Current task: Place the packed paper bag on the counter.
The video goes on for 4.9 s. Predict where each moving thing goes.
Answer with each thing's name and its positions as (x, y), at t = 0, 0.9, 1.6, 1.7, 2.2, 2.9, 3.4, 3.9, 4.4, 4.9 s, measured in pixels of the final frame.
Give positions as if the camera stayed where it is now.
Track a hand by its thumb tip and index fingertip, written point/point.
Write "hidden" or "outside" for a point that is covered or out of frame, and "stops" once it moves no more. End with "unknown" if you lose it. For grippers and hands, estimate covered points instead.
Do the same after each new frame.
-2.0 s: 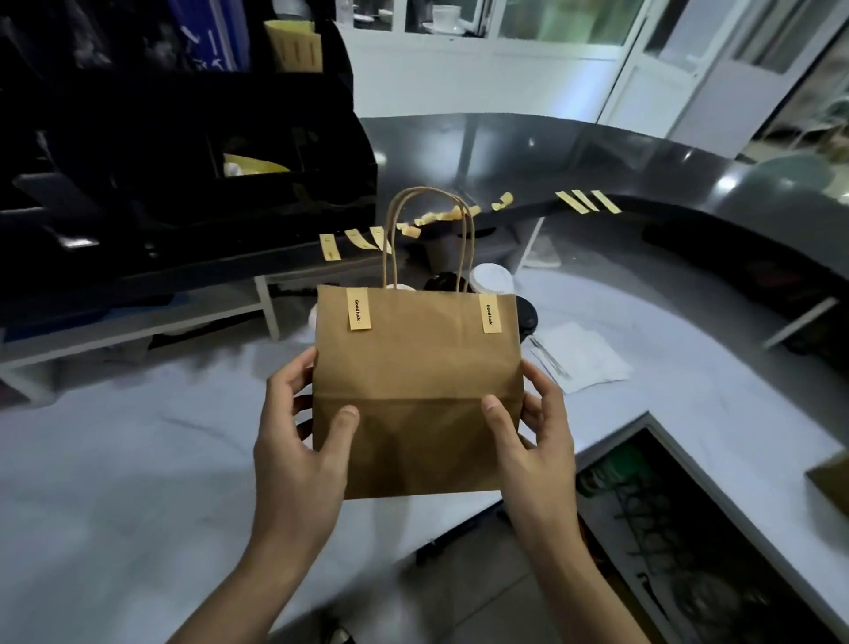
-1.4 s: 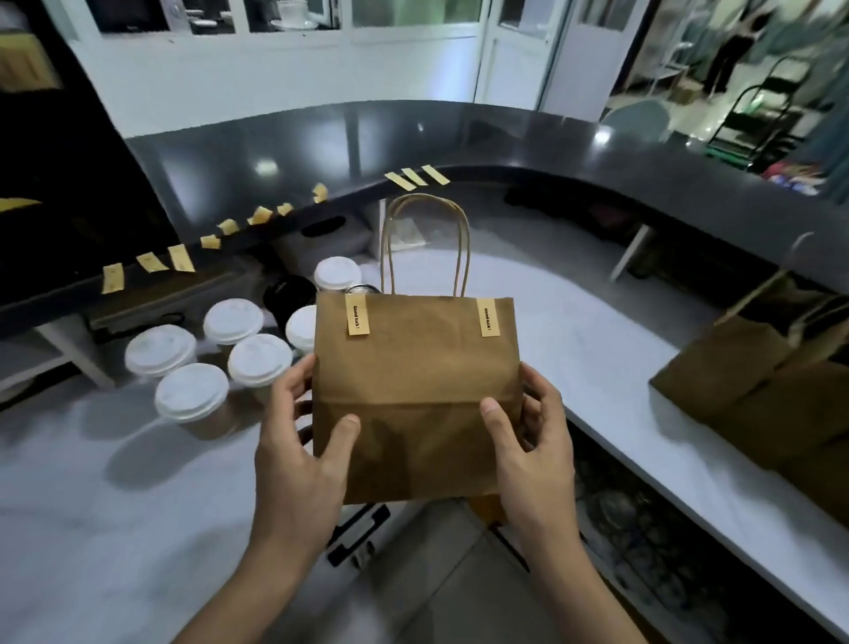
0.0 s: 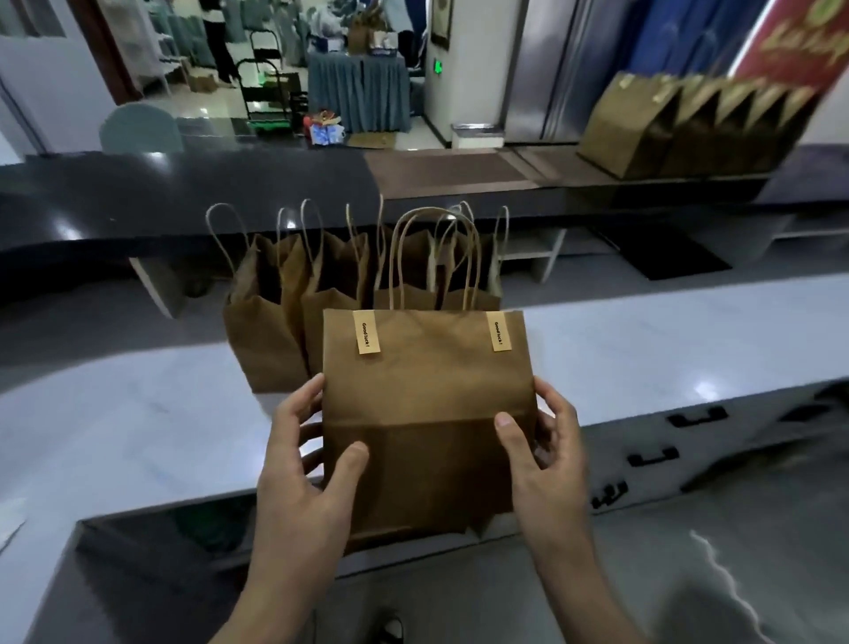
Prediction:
sealed brown paper bag with labels: (428, 418) (565, 329) (615, 227) (621, 209) (613, 133) (588, 119) (590, 127) (593, 119) (588, 115) (589, 111)
left hand: (366, 434)/(337, 376) (511, 323)/(510, 271) (582, 224)/(573, 180) (583, 213)/(577, 168) (574, 121)/(564, 94) (550, 114)/(538, 97) (560, 120)/(546, 103) (570, 125)/(566, 116) (568, 122)/(564, 116) (558, 121)/(555, 116)
right hand: (511, 411)/(540, 375) (630, 350)/(668, 331) (662, 236)/(683, 220) (666, 219)/(686, 202) (648, 145)/(669, 127) (611, 136)/(630, 119) (599, 149)/(615, 136) (578, 139)/(598, 125) (576, 132)/(593, 122) (577, 130)/(593, 120)

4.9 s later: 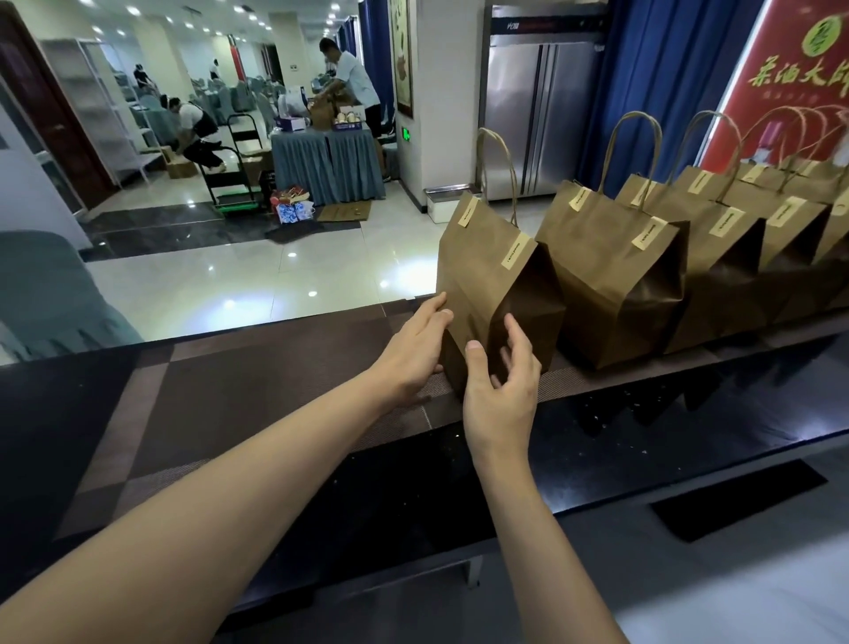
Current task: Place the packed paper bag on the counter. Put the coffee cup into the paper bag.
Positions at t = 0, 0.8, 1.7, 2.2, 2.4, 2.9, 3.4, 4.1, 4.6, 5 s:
sealed brown paper bag with labels: (499, 292) (484, 318) (484, 318) hidden hidden hidden hidden hidden hidden hidden
left hand: (443, 308)/(445, 288) (187, 450)/(211, 394) outside outside outside outside outside unknown
right hand: (474, 341)/(509, 311) (294, 473)/(337, 408) outside/(119, 620) outside outside outside outside outside unknown

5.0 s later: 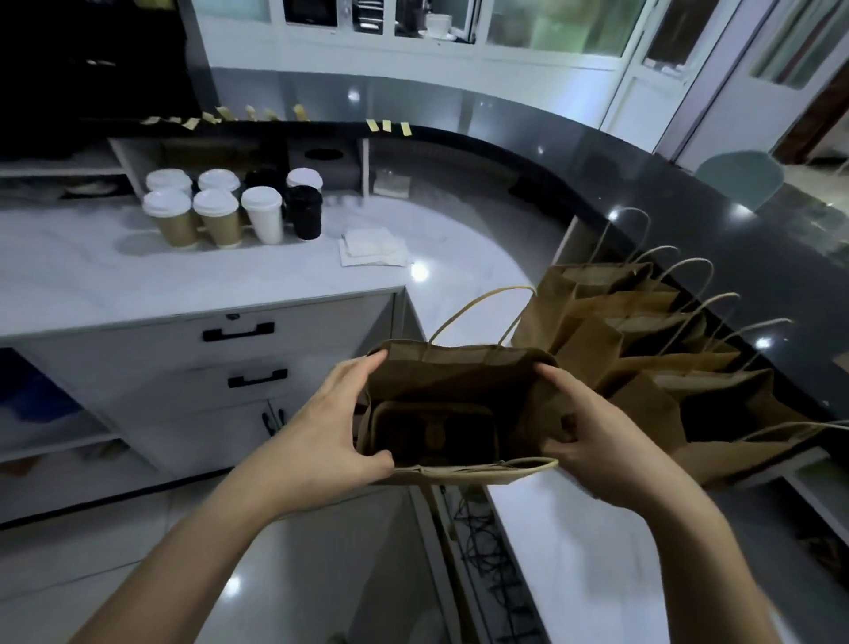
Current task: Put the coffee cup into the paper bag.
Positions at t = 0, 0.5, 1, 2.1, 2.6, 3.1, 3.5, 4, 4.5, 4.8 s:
open brown paper bag: (455, 414) (302, 359) (221, 312) (168, 231) (97, 220) (37, 214) (26, 201) (33, 193) (51, 191) (59, 198)
left hand: (396, 454)/(390, 344) (244, 407)/(221, 306) (170, 354)/(125, 268) (118, 239)/(80, 191) (32, 226)/(7, 183) outside outside outside (4, 190)/outside (2, 192)/outside
right hand: (545, 443)/(537, 358) (390, 370)/(377, 298) (295, 307)/(281, 251) (225, 224)/(205, 187) (155, 216)/(145, 181) (90, 209)/(95, 173) (79, 202)/(91, 167) (82, 191)/(89, 155) (89, 178)/(94, 146) (83, 154)/(81, 132)

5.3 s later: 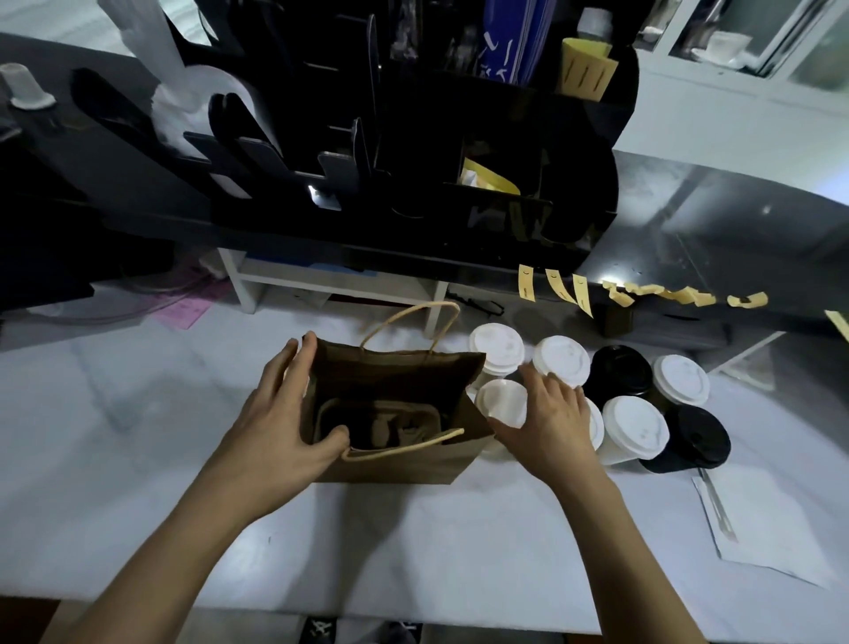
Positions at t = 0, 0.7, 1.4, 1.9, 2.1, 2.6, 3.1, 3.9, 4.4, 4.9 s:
brown coffee cup with white lid: (501, 409) (507, 399) (545, 340) (475, 374) (434, 388) (385, 396) (353, 413) (341, 417) (339, 420) (344, 405)
left hand: (345, 427)/(308, 330) (348, 429)/(326, 356) (350, 439)/(320, 333) (355, 436)/(317, 330) (361, 438)/(313, 328) (368, 456)/(307, 330) (366, 462)/(305, 332) (370, 457)/(306, 329) (367, 456)/(301, 331) (373, 452)/(327, 342)
right hand: (488, 414)/(520, 370) (488, 413)/(525, 363) (530, 364)/(588, 298) (487, 392)/(514, 317) (429, 417)/(456, 337) (384, 428)/(383, 342) (363, 441)/(339, 371) (365, 435)/(334, 387) (368, 418)/(359, 375) (461, 383)/(457, 354)

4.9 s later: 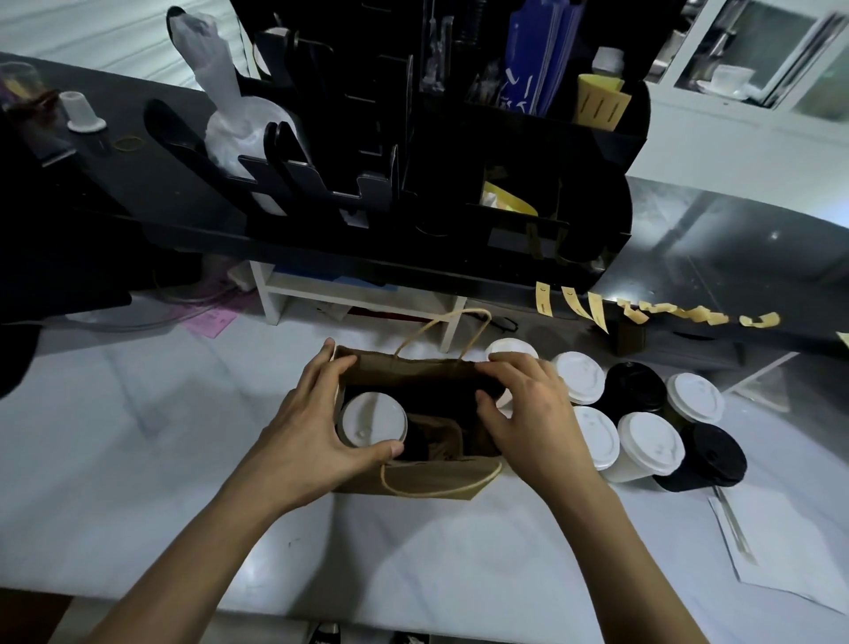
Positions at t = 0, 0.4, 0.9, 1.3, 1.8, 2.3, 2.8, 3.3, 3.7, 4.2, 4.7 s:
open brown paper bag: (417, 425) (420, 417) (421, 407) (418, 399) (415, 402) stops
white coffee cup with white lid: (509, 359) (509, 359) (509, 359) (506, 357) (512, 363) (552, 336) (456, 359) (429, 378) (440, 392) (424, 398) (429, 400)
left hand: (401, 454)/(357, 349) (405, 438)/(354, 334) (400, 428)/(347, 327) (397, 425)/(341, 325) (397, 428)/(340, 326) (399, 430)/(344, 325) (400, 432)/(343, 325) stops
right hand: (482, 392)/(478, 365) (495, 374)/(482, 352) (509, 368)/(521, 338) (489, 374)/(522, 332) (490, 387)/(521, 338) (538, 358)/(586, 298) (462, 400)/(482, 315) (432, 412)/(451, 335) (440, 424)/(454, 353) (431, 420)/(433, 357) (438, 425)/(440, 359)

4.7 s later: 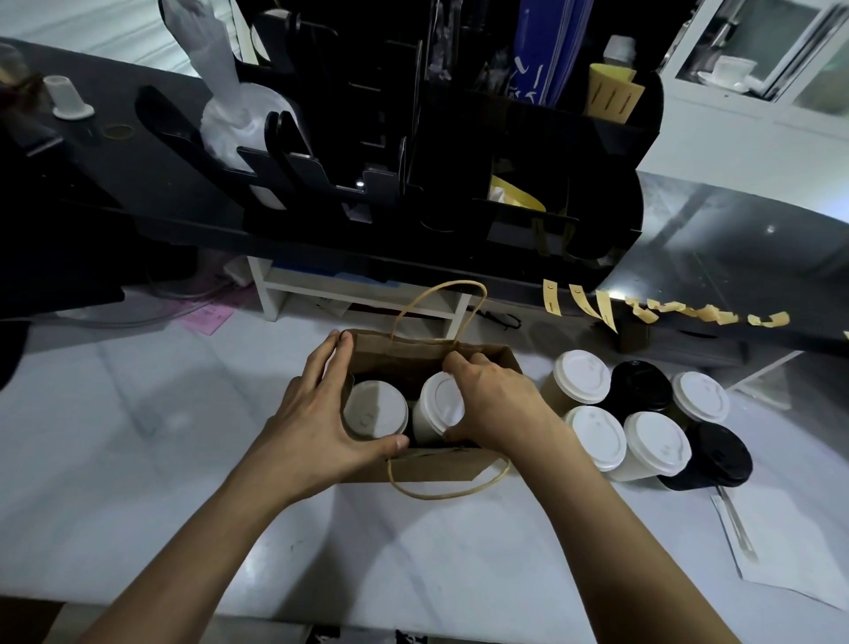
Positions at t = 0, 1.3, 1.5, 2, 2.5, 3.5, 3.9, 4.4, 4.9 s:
open brown paper bag: (422, 410) (422, 406) (424, 407) (424, 408) (423, 407) (425, 400) (424, 398) (422, 401) (447, 408)
white coffee cup with white lid: (440, 406) (447, 402) (447, 403) (441, 407) (443, 405) (442, 411) (439, 410) (460, 412) (460, 412)
left hand: (408, 443)/(349, 327) (408, 443)/(350, 324) (410, 445)/(351, 325) (410, 446)/(351, 325) (409, 444)/(351, 325) (410, 442)/(355, 321) (411, 440)/(355, 319) (412, 442)/(356, 322) (429, 445)/(380, 325)
right hand: (444, 427)/(446, 359) (464, 416)/(442, 356) (455, 418)/(439, 358) (448, 424)/(430, 364) (453, 424)/(433, 363) (454, 425)/(435, 373) (450, 420)/(431, 369) (471, 401)/(462, 357) (528, 399)/(522, 364)

